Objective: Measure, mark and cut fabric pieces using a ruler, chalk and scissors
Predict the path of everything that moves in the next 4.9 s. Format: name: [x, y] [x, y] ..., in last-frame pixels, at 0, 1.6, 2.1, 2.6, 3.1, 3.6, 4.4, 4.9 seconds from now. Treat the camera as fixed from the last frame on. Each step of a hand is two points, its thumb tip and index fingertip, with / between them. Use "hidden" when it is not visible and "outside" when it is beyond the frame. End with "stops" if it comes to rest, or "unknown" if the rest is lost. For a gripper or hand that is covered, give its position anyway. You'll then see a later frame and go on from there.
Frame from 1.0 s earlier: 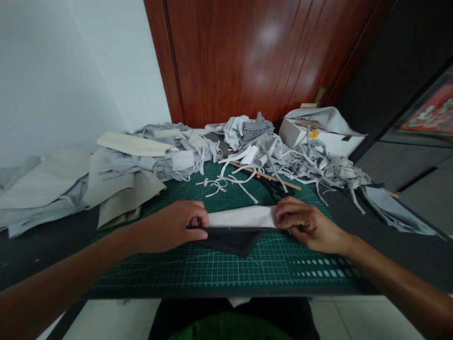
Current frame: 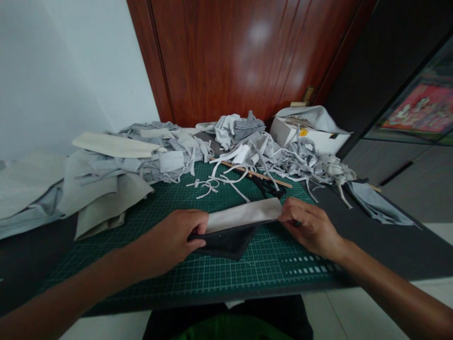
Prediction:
black fabric piece with white underside: [234, 228] [259, 122] [254, 130] stops
large white fabric piece: [226, 130] [226, 130] [226, 130] [225, 130] [221, 85] [229, 129] [240, 158] [227, 159]
left hand: [203, 241]/[196, 240] [212, 181]/[219, 175] [213, 184]/[220, 177] [215, 184]/[223, 177] [211, 179]/[216, 167] [232, 123]/[194, 80] [248, 35]/[235, 16] outside
right hand: [282, 215]/[284, 226] [229, 132]/[232, 128] [211, 112]/[213, 109] [213, 137]/[216, 134] [220, 48]/[217, 29] [251, 23]/[243, 16] [263, 76]/[283, 53] [255, 175]/[253, 173]

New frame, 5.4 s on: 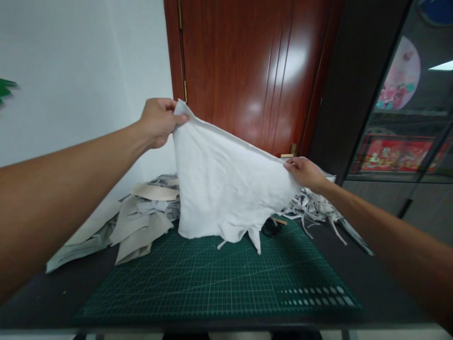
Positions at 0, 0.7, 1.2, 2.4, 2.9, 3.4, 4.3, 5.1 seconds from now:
large white fabric piece: [226, 184] [229, 188] [236, 195] [240, 166] [237, 243] [240, 246] [239, 246] [237, 250]
left hand: [189, 121]/[186, 113] [166, 131]/[159, 127] [173, 140]/[161, 144] [170, 136]/[163, 134] unknown
right hand: [280, 166]/[282, 170] [297, 148]/[300, 152] [305, 160]/[313, 163] unknown

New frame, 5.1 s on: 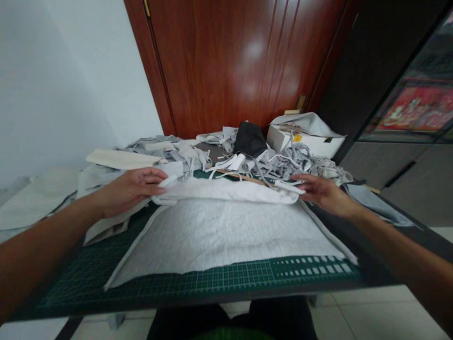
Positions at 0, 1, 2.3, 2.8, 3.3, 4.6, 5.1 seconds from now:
large white fabric piece: [228, 223] [235, 230] [235, 221] [232, 213] [232, 215] [232, 233] [232, 233]
black tailor scissors: [257, 188] [257, 188] [257, 188] [257, 188] [257, 188] [254, 186] [250, 180]
right hand: [294, 194]/[289, 180] [326, 222]/[317, 226] [272, 250]/[246, 237] [269, 207]/[271, 214] [280, 225]/[280, 230] [256, 193]/[260, 188] [257, 189]/[259, 183]

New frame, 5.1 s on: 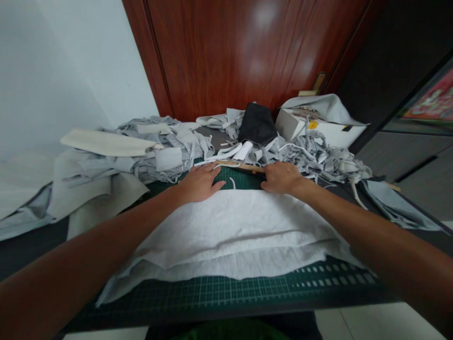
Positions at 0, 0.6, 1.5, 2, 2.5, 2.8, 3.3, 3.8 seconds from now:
black tailor scissors: [259, 173] [267, 157] [274, 228] [280, 245] [266, 224] [260, 218] [269, 215] [264, 192]
left hand: [223, 182]/[221, 168] [221, 181]/[220, 169] [269, 173]/[263, 180] [276, 179]/[269, 190] [262, 172]/[259, 180] [257, 171]/[254, 179] [250, 200]/[248, 189] [237, 218]/[242, 194]
right hand: [265, 183]/[267, 176] [271, 163]/[274, 159] [285, 227]/[268, 232] [276, 259]/[253, 228] [259, 228]/[240, 216] [272, 234]/[245, 218] [267, 213]/[259, 219] [261, 189]/[255, 199]

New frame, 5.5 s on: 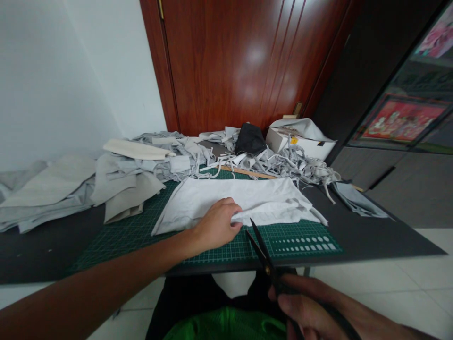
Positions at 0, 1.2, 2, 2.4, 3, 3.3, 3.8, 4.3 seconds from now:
black tailor scissors: hidden [261, 248] [257, 240] [254, 237] [255, 236] [255, 234] [254, 230] [252, 228]
left hand: [240, 224]/[243, 217] [243, 213]/[246, 219] [242, 212]/[245, 218] [239, 212]/[242, 220] [234, 216]/[240, 209] [236, 214]/[240, 219] stops

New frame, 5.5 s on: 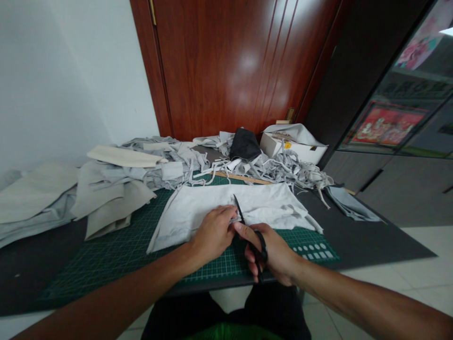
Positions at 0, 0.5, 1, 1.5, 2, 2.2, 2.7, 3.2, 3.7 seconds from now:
black tailor scissors: [248, 233] [247, 227] [246, 228] [245, 223] [245, 222] [245, 218] [245, 215] [245, 212] [245, 211]
left hand: [229, 224]/[239, 219] [232, 220]/[240, 218] [231, 218]/[233, 214] [231, 212]/[233, 215] [231, 213]/[233, 216] [230, 212]/[234, 216] [231, 212]/[234, 216] [231, 214]/[236, 216] [231, 213]/[239, 207]
right hand: [233, 222]/[240, 244] [233, 212]/[238, 233] [231, 216]/[238, 235] [232, 209]/[236, 229] [230, 212]/[240, 231] [230, 208]/[238, 226] [229, 211]/[241, 227] [231, 204]/[242, 224] [233, 201]/[240, 222]

